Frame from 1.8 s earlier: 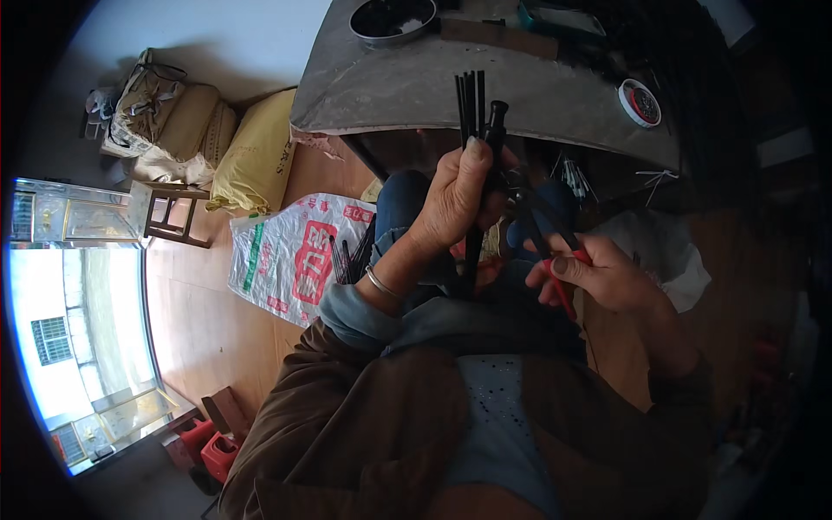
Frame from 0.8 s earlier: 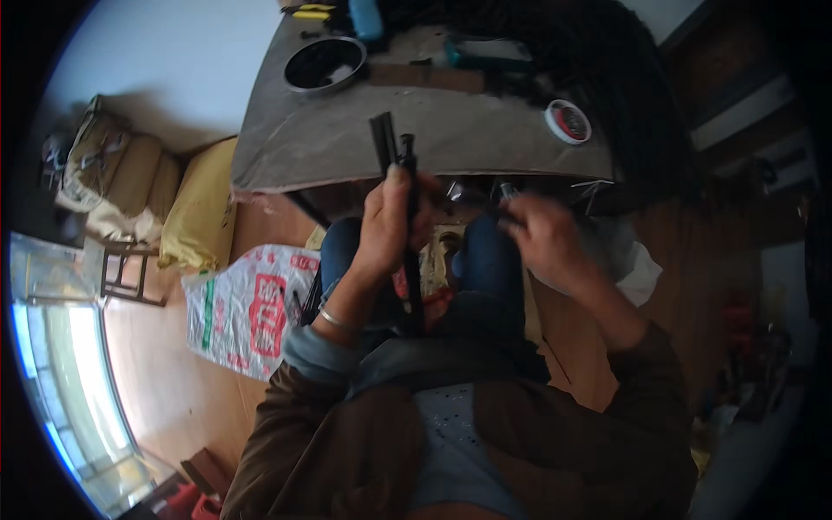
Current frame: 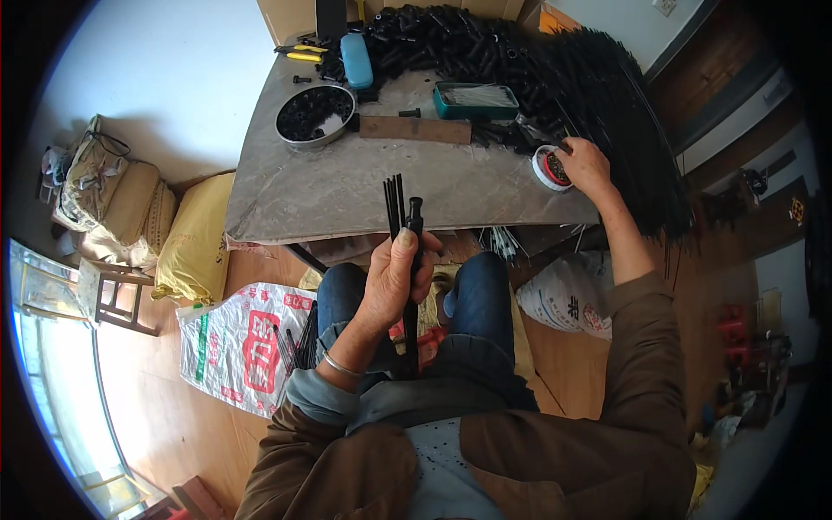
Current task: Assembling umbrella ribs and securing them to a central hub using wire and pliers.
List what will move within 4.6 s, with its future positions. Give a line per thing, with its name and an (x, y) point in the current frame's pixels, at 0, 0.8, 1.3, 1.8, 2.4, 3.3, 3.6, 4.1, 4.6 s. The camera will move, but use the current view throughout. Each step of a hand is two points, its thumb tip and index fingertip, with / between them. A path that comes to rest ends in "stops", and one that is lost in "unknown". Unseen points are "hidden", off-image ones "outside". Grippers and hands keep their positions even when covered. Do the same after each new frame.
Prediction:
black umbrella rib and shaft assembly: (410, 276) (403, 292) (399, 307) (384, 301) (384, 294) (381, 291) (377, 294) (370, 294) (368, 294)
red-handled pliers: (553, 143) (499, 225) (467, 217) (449, 216) (438, 232) (435, 241) (436, 241) (419, 241) (411, 236)
left hand: (405, 229)/(436, 250) (400, 256)/(426, 253) (401, 274)/(423, 269) (369, 258)/(406, 249) (370, 249)/(406, 238) (368, 247)/(406, 236) (362, 250)/(406, 240) (365, 250)/(390, 254) (350, 246)/(390, 263)
right hand: (555, 151)/(562, 148) (475, 220)/(466, 234) (425, 235)/(423, 240) (417, 234)/(411, 245) (408, 252)/(398, 260) (407, 254)/(401, 267) (402, 258)/(398, 261) (389, 264)/(395, 265) (386, 262)/(398, 266)

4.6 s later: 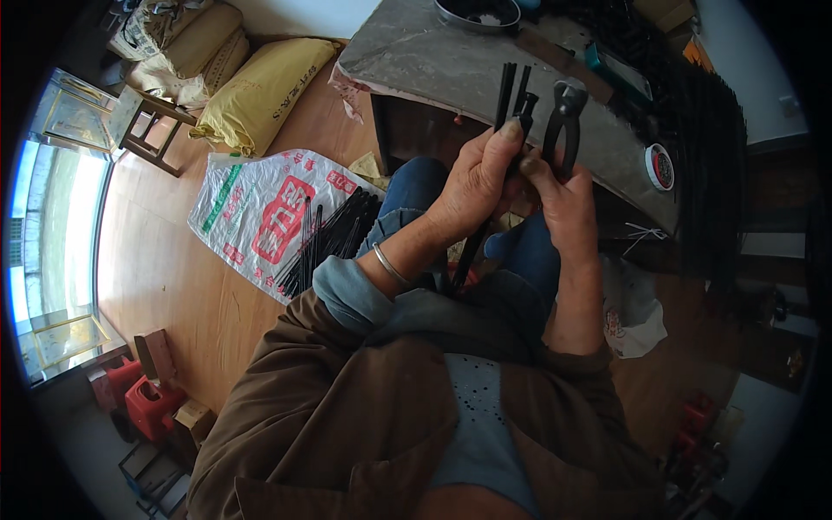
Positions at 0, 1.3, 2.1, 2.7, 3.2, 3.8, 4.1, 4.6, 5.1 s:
black umbrella rib and shaft assembly: (495, 179) (507, 182) (505, 183) (499, 179) (517, 189) (511, 140) outside (606, 247) (544, 219)
red-handled pliers: (560, 147) (564, 254) (570, 223) (572, 225) (587, 258) (587, 133) (599, 133) stops
left hand: (510, 122)/(527, 161) (523, 125)/(539, 171) (516, 126)/(535, 170) (512, 115)/(533, 161) (536, 135)/(548, 180) (561, 91)/(544, 105) unknown
right hand: (526, 158)/(529, 169) (553, 258)/(533, 247) (565, 245)/(563, 230) (570, 234)/(562, 211) (570, 259)/(557, 250) (566, 131)/(590, 127) (540, 176)/(545, 163) (650, 258)/(636, 256) (506, 221)/(514, 210)

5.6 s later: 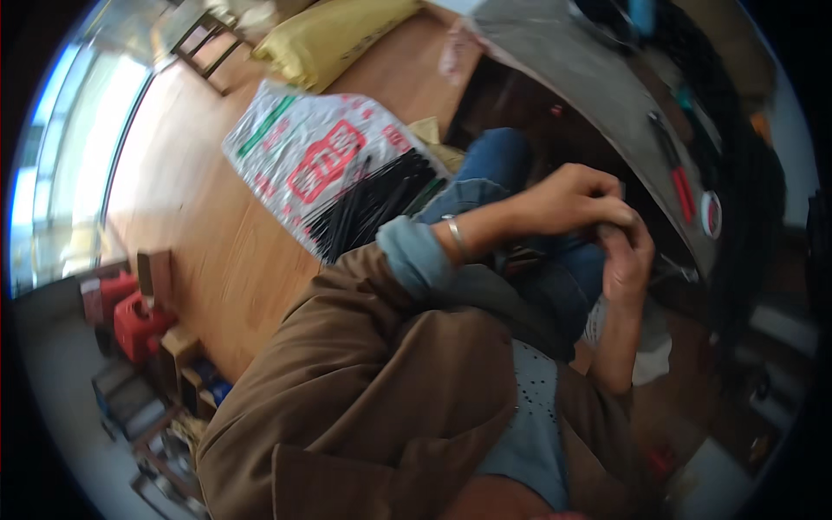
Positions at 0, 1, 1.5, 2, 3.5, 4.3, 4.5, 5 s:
black umbrella rib and shaft assembly: (591, 237) (618, 192) (605, 182) (601, 184) (612, 199) stops
left hand: (629, 215)/(607, 221) (660, 156)/(647, 171) (577, 27)/(568, 19) (578, 26)/(570, 15) (660, 127)/(660, 139) (662, 128)/(663, 146) stops
right hand: (606, 223)/(606, 212) (618, 179)/(615, 174) (620, 169)/(614, 166) (611, 165)/(603, 161) (624, 174)/(612, 171) stops

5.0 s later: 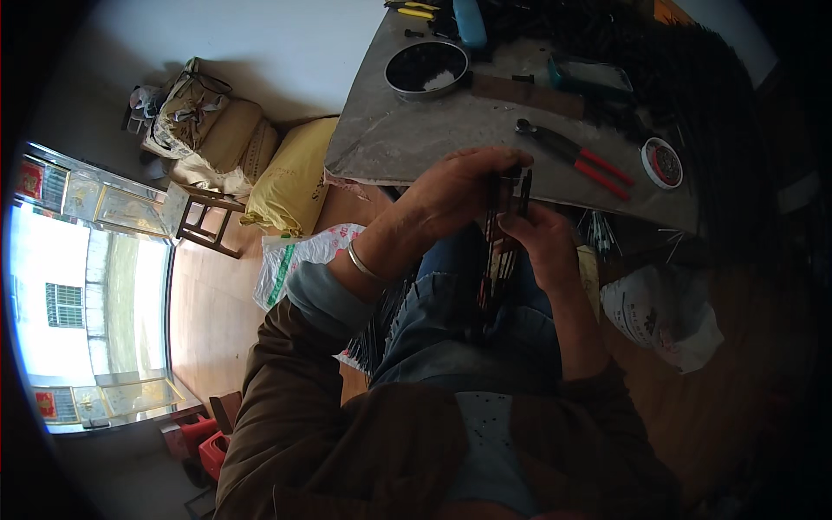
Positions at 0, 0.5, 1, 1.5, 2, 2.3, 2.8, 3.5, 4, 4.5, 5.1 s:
black umbrella rib and shaft assembly: (498, 247) (499, 247) (507, 248) (511, 251) (513, 265) (508, 248) (502, 254) (494, 261) (481, 254) (466, 257) (468, 263)
small black plastic hub: (511, 172) (510, 170) (512, 167) (517, 171) (524, 198) (524, 162) (511, 171) (494, 178) (471, 167) (471, 184) (468, 195)
left hand: (505, 154)/(525, 162) (504, 152)/(520, 164) (516, 182)/(525, 160) (517, 187)/(523, 161) (518, 205)/(537, 175) (527, 174)/(520, 164) (525, 183)/(515, 165) (514, 201)/(506, 179) (497, 188)/(506, 191) (455, 168)/(490, 198) (477, 180)/(505, 211)
right hand: (504, 217)/(499, 218) (502, 215)/(499, 216) (519, 208)/(510, 212) (513, 209)/(508, 223) (513, 232)/(511, 246) (510, 205)/(509, 222) (512, 211)/(517, 225) (509, 220)/(513, 243) (549, 191)/(545, 202) (511, 178)/(515, 178) (520, 190)/(533, 193)

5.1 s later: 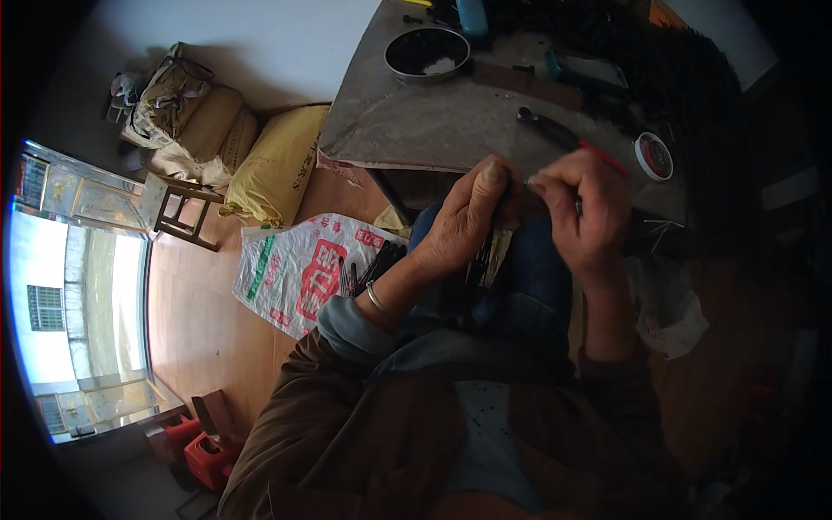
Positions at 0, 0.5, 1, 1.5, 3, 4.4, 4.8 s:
black umbrella rib and shaft assembly: (481, 244) (469, 246) (459, 247) (471, 242) (462, 242) (474, 242) (483, 247)
red-handled pliers: (573, 140) (573, 140) (572, 133) (572, 250) (513, 266) (569, 204) (560, 257)
thin metal wire: (523, 182) (504, 160) (489, 162) (514, 164) hidden hidden hidden
left hand: (495, 161)/(516, 194) (455, 149)/(487, 199) (441, 145)/(481, 199) (464, 141)/(506, 185) (451, 132)/(483, 174) (479, 140)/(509, 173) (489, 149)/(513, 186)
right hand: (538, 172)/(551, 176) (566, 141)/(563, 147) (576, 144)/(587, 145) (571, 270)/(571, 267) (512, 278)/(513, 266) (589, 227)/(587, 203) (565, 266)/(555, 270)

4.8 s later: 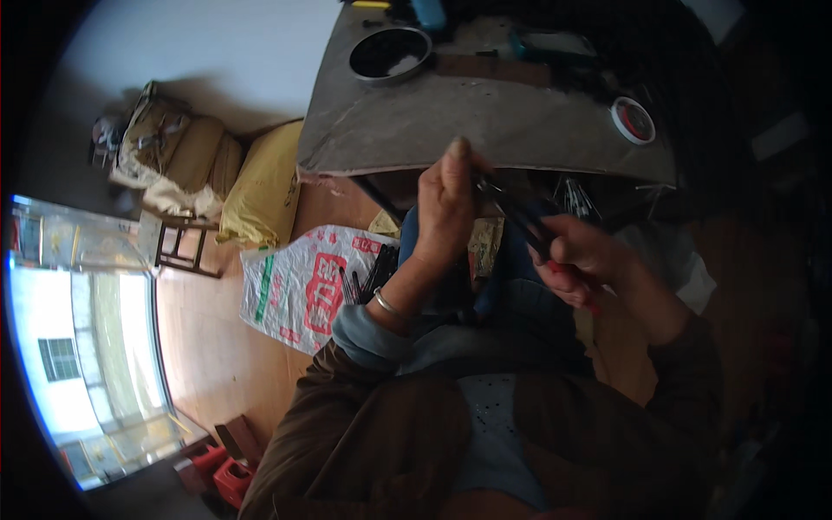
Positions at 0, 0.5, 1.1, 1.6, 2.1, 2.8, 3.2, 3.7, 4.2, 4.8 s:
red-handled pliers: (539, 238) (528, 248) (550, 217) (541, 216) (526, 237) (524, 245) (585, 161) (627, 105) (637, 86) (540, 148)
left hand: (449, 142)/(482, 174) (423, 151)/(474, 188) (451, 156)/(488, 200) (432, 151)/(483, 193) (434, 146)/(480, 191) (442, 149)/(484, 196) (415, 156)/(466, 190) (429, 153)/(477, 192) (444, 155)/(488, 197) (459, 189)/(479, 166)
right hand: (545, 247)/(538, 252) (543, 280)/(529, 269) (561, 259)/(547, 239) (545, 251)/(538, 223) (532, 259)/(519, 260) (518, 260)/(530, 285) (592, 171)/(591, 151) (628, 113)/(634, 110) (636, 101)/(640, 100) (524, 139)/(516, 153)

